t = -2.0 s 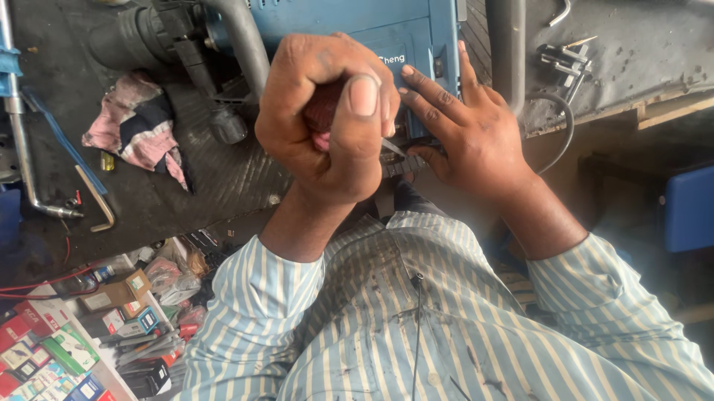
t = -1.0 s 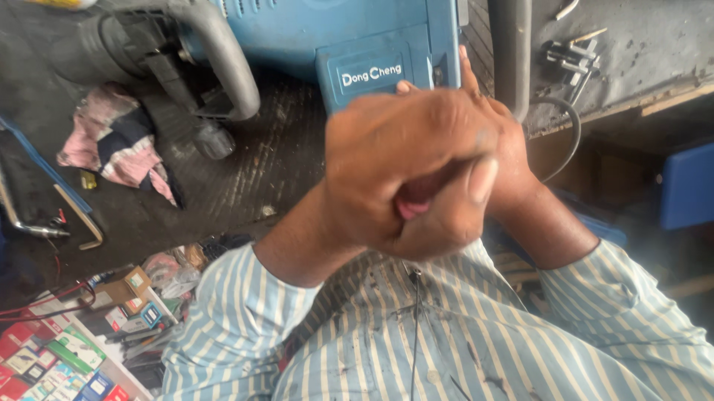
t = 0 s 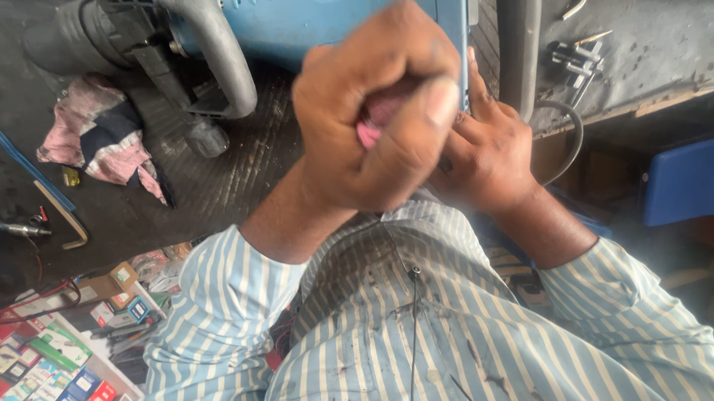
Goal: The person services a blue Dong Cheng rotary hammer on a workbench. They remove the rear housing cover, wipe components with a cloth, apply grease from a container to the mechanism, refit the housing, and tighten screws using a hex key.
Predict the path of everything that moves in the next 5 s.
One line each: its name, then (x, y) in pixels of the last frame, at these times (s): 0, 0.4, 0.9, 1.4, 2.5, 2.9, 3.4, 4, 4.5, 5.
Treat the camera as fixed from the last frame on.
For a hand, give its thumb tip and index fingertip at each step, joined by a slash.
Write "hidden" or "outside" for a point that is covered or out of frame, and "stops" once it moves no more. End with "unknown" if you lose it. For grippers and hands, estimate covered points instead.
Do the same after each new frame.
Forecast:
pink-handled screwdriver: (379, 123) (198, 304) (91, 239) (122, 214) stops
left hand: (474, 70)/(493, 69) (228, 345)/(221, 309) (147, 239)/(131, 239) (361, 244)/(346, 228) (382, 219)/(365, 216) (389, 209)/(388, 205) (413, 206)/(389, 209) (412, 207)/(389, 203) (393, 198)/(396, 199) (375, 220)/(366, 212)
right hand: (424, 150)/(423, 112) (415, 215)/(417, 137) (370, 238)/(381, 233) (385, 195)/(388, 193) (398, 200)/(385, 208) (417, 182)/(397, 180) (425, 166)/(407, 174) (429, 176)/(397, 172) (425, 167)/(399, 174) (400, 232)/(391, 201)

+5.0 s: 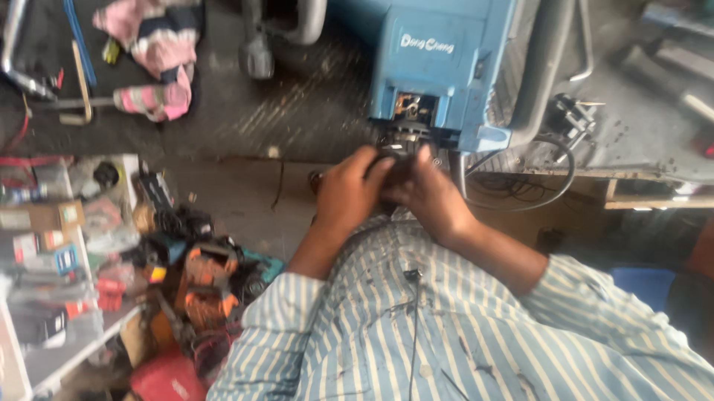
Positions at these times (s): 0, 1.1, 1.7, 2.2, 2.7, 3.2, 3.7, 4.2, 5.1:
blue Dong Cheng rotary hammer: (418, 39) outside outside outside outside stops
pink and navy cloth: (154, 33) (154, 33) (154, 33) (154, 33) (154, 33) (160, 14) outside (372, 78) (373, 111)
blue vented housing cover: outside outside outside outside (222, 27) (338, 107) (378, 119) (397, 129) (381, 148)
left hand: (383, 160)/(375, 157) (395, 107)/outside (415, 13)/outside outside (137, 54)/(117, 20) (164, 67)/(138, 25) outside (394, 137)/(401, 80) (379, 128)/(393, 93)
right hand: (401, 180)/(400, 156) (547, 67)/(546, 115) (671, 30)/(652, 17) outside unknown

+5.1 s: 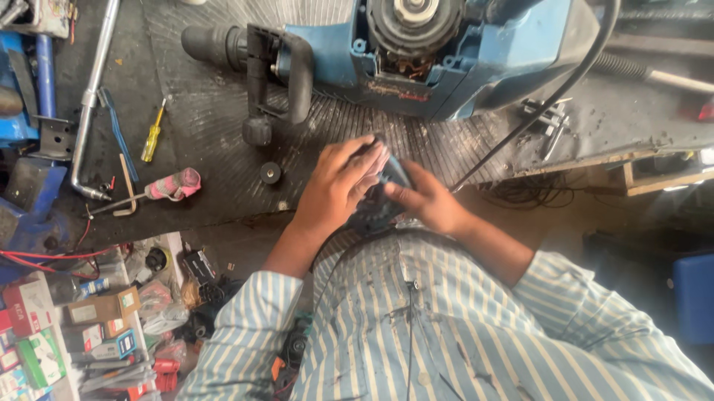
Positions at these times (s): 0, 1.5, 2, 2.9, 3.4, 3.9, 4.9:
pink and navy cloth: (371, 162) (308, 136) (466, 141) (351, 204) (375, 214) (376, 238) (320, 165)
blue vented housing cover: (385, 192) (357, 174) (338, 189) (353, 161) (353, 161) (353, 161) hidden
left hand: (371, 176)/(375, 147) (311, 138)/(283, 116) (466, 159)/(468, 134) (316, 225)/(328, 194) (319, 213)/(311, 188) (309, 269)/(315, 259) (390, 229)/(332, 165)
right hand: (384, 189)/(382, 169) (359, 207)/(373, 166) (345, 224)/(358, 166) (371, 233)/(367, 191) (415, 207)/(415, 198) (405, 234)/(396, 200) (352, 192)/(348, 142)

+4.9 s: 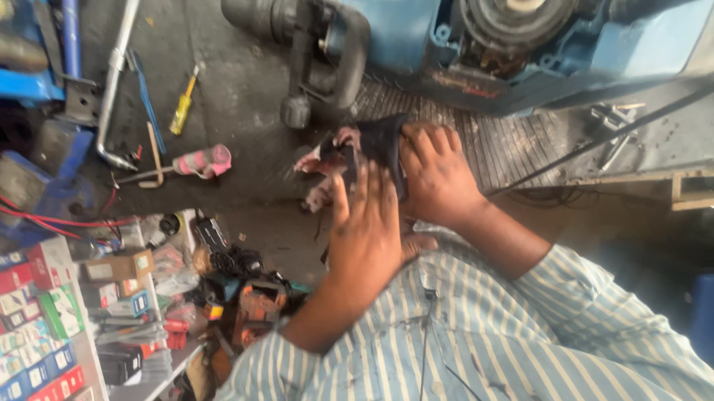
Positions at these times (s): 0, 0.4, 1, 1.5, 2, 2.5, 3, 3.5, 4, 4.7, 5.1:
pink and navy cloth: (357, 154) (356, 157) (408, 157) (309, 152) (395, 178) (426, 144) (379, 140) (168, 77) stops
blue vented housing cover: hidden hidden (407, 200) (401, 166) (407, 140) (408, 143) (409, 147) (391, 154) (298, 117) (304, 116) (347, 129)
left hand: (434, 234)/(378, 160) (430, 230)/(377, 159) (394, 182)/(387, 155) (271, 154)/(284, 158) (420, 246)/(409, 178) (444, 160)/(439, 117) (375, 94)/(367, 111) (218, 126)/(209, 97) (269, 150)/(319, 124) (288, 150)/(308, 108) (365, 175)/(316, 91)
right hand: (395, 189)/(398, 136) (396, 185)/(400, 136) (400, 217)/(409, 181) (405, 203)/(412, 173) (406, 191)/(412, 149) (402, 191)/(406, 167) (401, 191)/(397, 164) (433, 172)/(417, 132) (388, 182)/(414, 145) outside outside

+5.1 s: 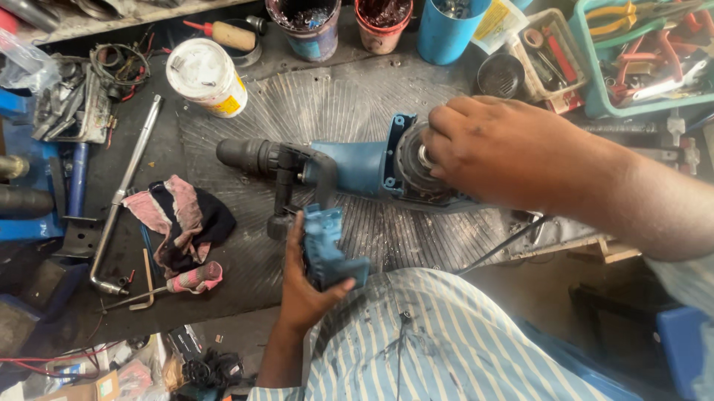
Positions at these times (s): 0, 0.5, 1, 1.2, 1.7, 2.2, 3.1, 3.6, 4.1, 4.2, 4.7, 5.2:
blue Dong Cheng rotary hammer: (388, 169) (388, 169) (463, 170) (482, 169) (478, 173) (471, 170) (434, 169) (396, 156) (388, 166) (384, 166) (395, 160) (393, 152)
blue vented housing cover: (329, 251) (347, 251) (421, 179) (454, 161) (445, 153) (453, 162) (445, 150) (424, 146) (428, 162) (423, 167) (431, 187) (433, 180)
left hand: (347, 285)/(300, 219) (366, 293)/(327, 215) (395, 244)/(408, 118) (426, 219)/(472, 98) (427, 219)/(468, 90) (429, 219)/(475, 100) (407, 227)/(435, 66) (399, 209)/(391, 112) (399, 215)/(395, 119) (397, 218)/(396, 121) (389, 198)/(403, 139) (396, 183)/(400, 127)
right hand: (442, 169)/(436, 137) (435, 179)/(447, 127) (530, 163)/(534, 158) (540, 169)/(539, 158) (532, 185)/(537, 169) (530, 200)/(535, 180) (545, 199)/(542, 185) (426, 221)/(421, 97) (448, 217)/(416, 106) (431, 222)/(414, 105) (455, 242)/(480, 138) (463, 240)/(474, 132)

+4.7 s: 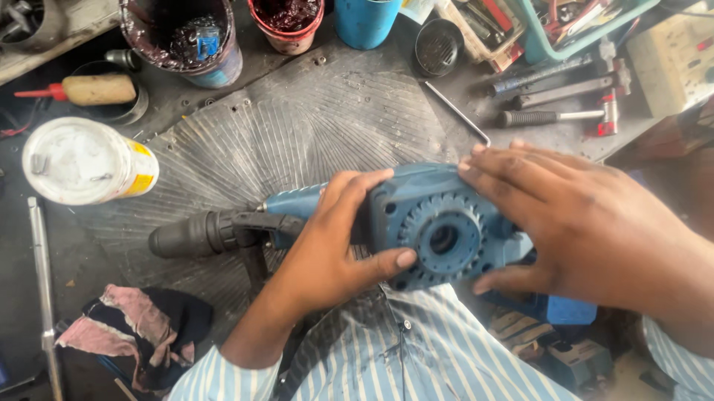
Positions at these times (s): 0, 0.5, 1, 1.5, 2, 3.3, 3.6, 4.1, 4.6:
blue Dong Cheng rotary hammer: (385, 206) (378, 196) (374, 188) (377, 190) (379, 179) (492, 204) (479, 202) (458, 202) (458, 202)
blue vented housing cover: (441, 234) (440, 224) (449, 225) (452, 229) (440, 227) (457, 233) stops
red-headed mallet with black grip: (563, 116) (563, 116) (563, 116) (563, 116) (563, 116) (563, 116) (563, 116) (582, 119) hidden
left hand: (407, 270)/(385, 179) (410, 252)/(381, 171) (453, 266)/(440, 237) (456, 274)/(441, 244) (427, 279)/(413, 165) (547, 97)/(496, 112) (493, 112)/(463, 123) (507, 105)/(499, 105) (661, 251)/(510, 218)
right hand: (485, 286)/(476, 166) (488, 275)/(464, 155) (493, 267)/(465, 158) (497, 271)/(462, 157) (499, 277)/(461, 158) (541, 201)/(572, 189) (571, 176)/(568, 171) (528, 133)/(532, 111) (656, 187)/(707, 156)

